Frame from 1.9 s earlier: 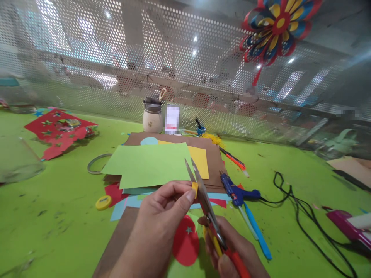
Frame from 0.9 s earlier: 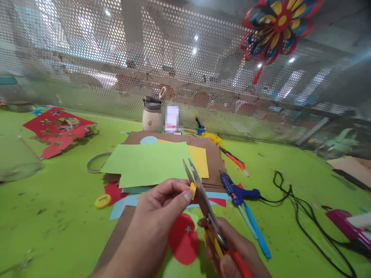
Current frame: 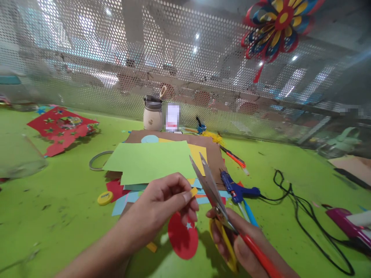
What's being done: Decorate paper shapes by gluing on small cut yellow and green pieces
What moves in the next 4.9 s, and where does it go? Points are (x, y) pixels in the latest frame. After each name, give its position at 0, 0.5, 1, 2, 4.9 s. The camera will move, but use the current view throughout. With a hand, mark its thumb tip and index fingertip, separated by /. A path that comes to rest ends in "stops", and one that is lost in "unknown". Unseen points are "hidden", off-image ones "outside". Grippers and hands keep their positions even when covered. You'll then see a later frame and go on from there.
scissors with red and yellow handles: (221, 212) (231, 187) (235, 188) (229, 207) (209, 218)
small yellow paper piece: (194, 192) (211, 232) (213, 220) (195, 186) (195, 184)
left hand: (198, 192)/(192, 201) (220, 231)/(208, 239) (220, 220)/(212, 230) (195, 185)/(190, 196) (195, 186)/(193, 195)
right hand: (236, 236)/(205, 223) (219, 222)/(213, 195) (219, 217)/(216, 194) (235, 227)/(211, 207) (201, 234)/(189, 223)

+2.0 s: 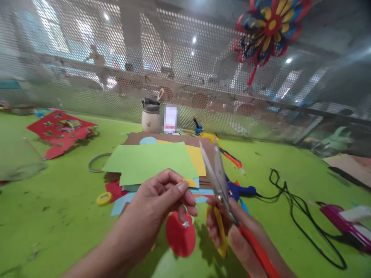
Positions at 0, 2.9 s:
scissors with red and yellow handles: (223, 202) (204, 214)
right hand: (227, 220)/(206, 203) (196, 228)/(186, 220)

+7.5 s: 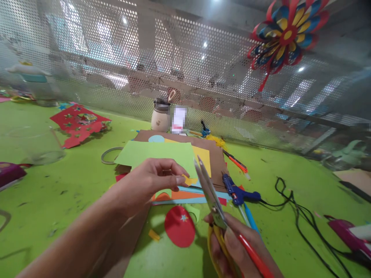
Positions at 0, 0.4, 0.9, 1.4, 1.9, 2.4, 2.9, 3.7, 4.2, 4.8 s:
scissors with red and yellow handles: (217, 214) (240, 184) (240, 184) (226, 189) (224, 193) (206, 210) (207, 211) (209, 214) stops
small yellow paper piece: (190, 181) (204, 193) (214, 204) (212, 216) (203, 187) (195, 179) (198, 182) stops
left hand: (191, 180)/(187, 186) (211, 192)/(204, 199) (214, 205)/(206, 211) (215, 217)/(204, 225) (208, 189)/(204, 197) (201, 187)/(196, 194) (203, 186)/(199, 197) (199, 187)/(196, 198) stops
right hand: (220, 222)/(205, 217) (223, 204)/(224, 185) (221, 205)/(221, 188) (214, 220)/(211, 194) (218, 205)/(207, 196) (206, 220)/(190, 213) (204, 222)/(190, 218) (205, 221)/(193, 221) (203, 219)/(191, 222) (203, 222)/(190, 224)

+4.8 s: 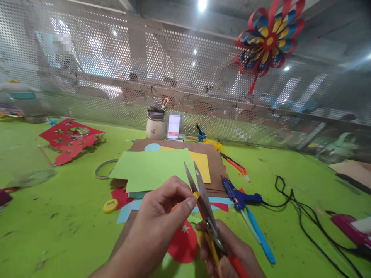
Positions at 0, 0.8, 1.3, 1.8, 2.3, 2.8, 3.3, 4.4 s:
scissors with red and yellow handles: (211, 226) (213, 222) (214, 219) (228, 203) (245, 223) (230, 207) (221, 202) (237, 192)
small yellow paper piece: (196, 195) (195, 195) (195, 190) (201, 197) (208, 221) (217, 251) (211, 240) (213, 214)
left hand: (197, 198)/(194, 211) (198, 200)/(193, 211) (198, 196)/(194, 206) (205, 201)/(199, 213) (214, 218)/(204, 223) (227, 253)/(216, 267) (215, 249)/(205, 254) (219, 214)/(210, 220)

